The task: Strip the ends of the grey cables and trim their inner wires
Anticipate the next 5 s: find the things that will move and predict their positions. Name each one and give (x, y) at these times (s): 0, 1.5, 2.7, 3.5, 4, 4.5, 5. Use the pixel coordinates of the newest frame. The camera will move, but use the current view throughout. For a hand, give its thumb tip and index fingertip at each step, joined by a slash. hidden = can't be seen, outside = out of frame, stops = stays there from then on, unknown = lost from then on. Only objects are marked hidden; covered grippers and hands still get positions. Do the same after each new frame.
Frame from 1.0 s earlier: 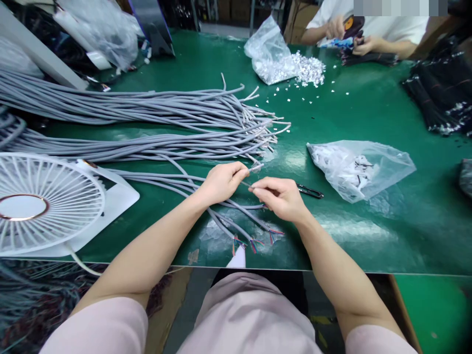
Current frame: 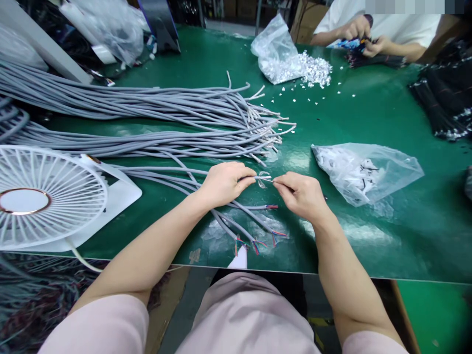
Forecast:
thin metal pick tool: (270, 181) (258, 198) (258, 185) (264, 180) (256, 178) (256, 176) (282, 185)
single grey cable: (254, 178) (257, 172) (251, 173) (255, 178) (253, 172) (254, 176) (250, 166)
left hand: (255, 179)/(256, 177) (253, 177)/(264, 168) (254, 186)/(261, 156) (255, 178)/(261, 171) (254, 174)/(259, 157) (254, 177)/(262, 172) (251, 168)/(255, 163)
right hand: (276, 184)/(271, 185) (263, 202)/(257, 199) (255, 188)/(251, 180) (256, 188)/(249, 193) (250, 181)/(248, 175) (257, 182)/(255, 191) (290, 193)/(283, 187)

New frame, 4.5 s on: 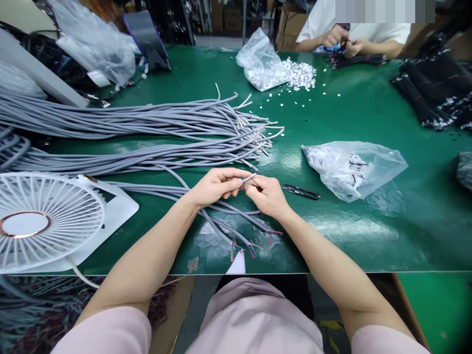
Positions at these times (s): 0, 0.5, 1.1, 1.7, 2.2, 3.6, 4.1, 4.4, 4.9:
black thread snips: (302, 192) (302, 192) (305, 195) (296, 169) (269, 185) (272, 177) (272, 188) (268, 192) (271, 180)
thin metal pick tool: (249, 181) (277, 187) (281, 201) stops
single grey cable: (246, 181) (241, 171) (246, 181) (247, 178) (248, 176) (248, 179) (252, 189) (250, 194) (253, 184)
left hand: (245, 183)/(253, 176) (241, 173)/(246, 168) (245, 184)/(248, 183) (251, 178)/(249, 183) (250, 179)/(247, 182) (250, 180)/(248, 187) (251, 190)/(248, 197) (252, 195)/(247, 203) (251, 184)/(252, 188)
right hand: (249, 186)/(247, 196) (283, 194)/(276, 189) (310, 200)/(302, 190) (287, 165)/(280, 166) (261, 185)/(258, 193) (274, 170)/(272, 178) (262, 189)/(255, 188) (262, 194)/(257, 195) (255, 189)/(257, 194)

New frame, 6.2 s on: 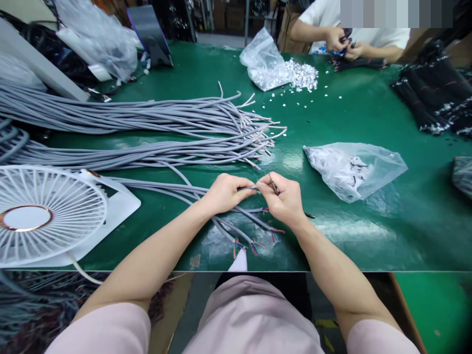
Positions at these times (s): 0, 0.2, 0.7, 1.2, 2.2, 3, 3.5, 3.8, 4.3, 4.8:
black thread snips: (274, 185) (271, 190) (282, 176) (275, 179) (271, 188) (271, 183) (267, 185) (260, 189) (258, 200) (257, 199)
single grey cable: (252, 187) (251, 187) (253, 183) (251, 188) (249, 191) (252, 189) (249, 185) (239, 184) (241, 192) (244, 193)
left hand: (255, 191)/(256, 191) (255, 192)/(256, 193) (255, 189)/(256, 179) (255, 194)/(256, 184) (251, 194)/(253, 193) (258, 192)/(252, 188) (250, 184)/(247, 189) (249, 182)/(239, 186) (250, 188)/(242, 193) (250, 189)/(243, 198)
right hand: (259, 184)/(262, 192) (257, 189)/(257, 194) (264, 177)/(263, 183) (258, 187)/(258, 190) (258, 189)/(256, 193) (259, 183)/(256, 188) (255, 187)/(254, 189) (250, 190)/(250, 193) (251, 202)/(252, 194) (255, 203)/(260, 202)

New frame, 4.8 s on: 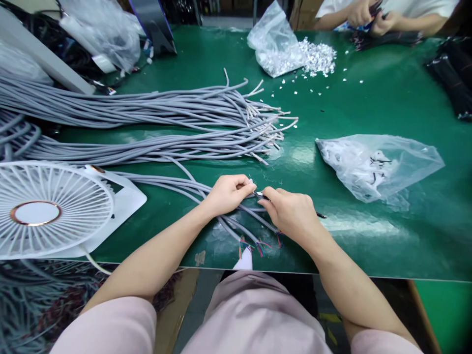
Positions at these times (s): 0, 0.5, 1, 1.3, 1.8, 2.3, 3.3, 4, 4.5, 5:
black thread snips: (263, 197) (269, 199) (276, 194) (273, 186) (349, 166) (466, 153) (272, 175) (272, 168) (266, 181) (264, 174)
single grey cable: (250, 190) (253, 191) (247, 203) (249, 204) (246, 205) (253, 196) (249, 178) (248, 179) (248, 184) (244, 180)
left hand: (256, 186)/(249, 195) (259, 187)/(254, 195) (258, 181)/(250, 192) (259, 191)/(255, 199) (261, 196)/(257, 192) (258, 201)/(254, 199) (255, 183)/(246, 179) (250, 182)/(244, 178) (250, 188)/(240, 191) (244, 184)/(244, 174)
right hand: (261, 201)/(266, 200) (261, 200)/(266, 199) (261, 197)/(268, 199) (256, 190)/(261, 190) (325, 164)/(322, 171) (443, 150)/(428, 153) (254, 177)/(250, 180) (255, 175)/(254, 178) (251, 181)/(248, 185) (254, 176)/(253, 180)

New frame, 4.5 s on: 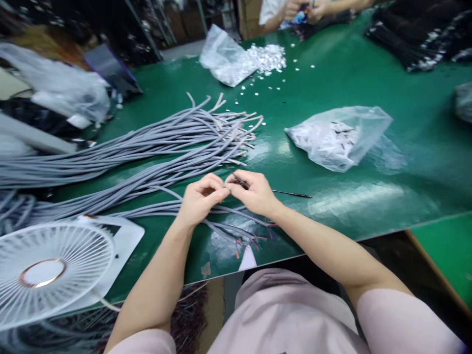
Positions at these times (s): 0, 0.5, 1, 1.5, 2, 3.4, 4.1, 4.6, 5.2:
black thread snips: (240, 181) (237, 176) (233, 174) (242, 182) (236, 190) (233, 192) (248, 178) (277, 157) (255, 184)
single grey cable: (225, 189) (222, 186) (221, 187) (220, 188) (221, 192) (218, 195) (214, 192) (230, 199) (229, 205)
left hand: (228, 191)/(221, 197) (225, 190)/(222, 181) (228, 192)/(228, 181) (227, 191)/(229, 187) (228, 195)/(229, 194) (220, 190)/(221, 186) (211, 175)/(213, 178) (228, 196)/(231, 194) (227, 206)/(233, 204)
right hand: (226, 185)/(226, 189) (227, 180)/(228, 183) (222, 185)/(225, 185) (233, 185)/(233, 183) (230, 194)/(224, 185) (226, 196)/(224, 191) (226, 188)/(230, 181) (259, 160)/(265, 170) (247, 191)/(242, 190)

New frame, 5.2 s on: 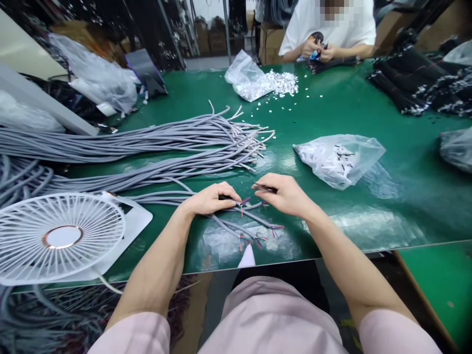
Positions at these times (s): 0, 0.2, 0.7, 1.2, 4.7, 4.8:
black thread snips: (266, 188) (251, 190) (245, 191) (302, 181) hidden hidden
single grey cable: (238, 204) (236, 199) (231, 196) (237, 208) hidden hidden
bunch of stripped grey cables: (166, 200) (166, 200) (166, 200) (166, 200) outside outside
left hand: (237, 204)/(241, 204) (237, 201)/(240, 200) (240, 192)/(242, 191) (231, 220)/(238, 202) outside outside
right hand: (258, 193)/(254, 191) (245, 196)/(240, 197) (238, 198)/(243, 189) (290, 183)/(288, 185) (183, 174)/(172, 162) (183, 174)/(172, 162)

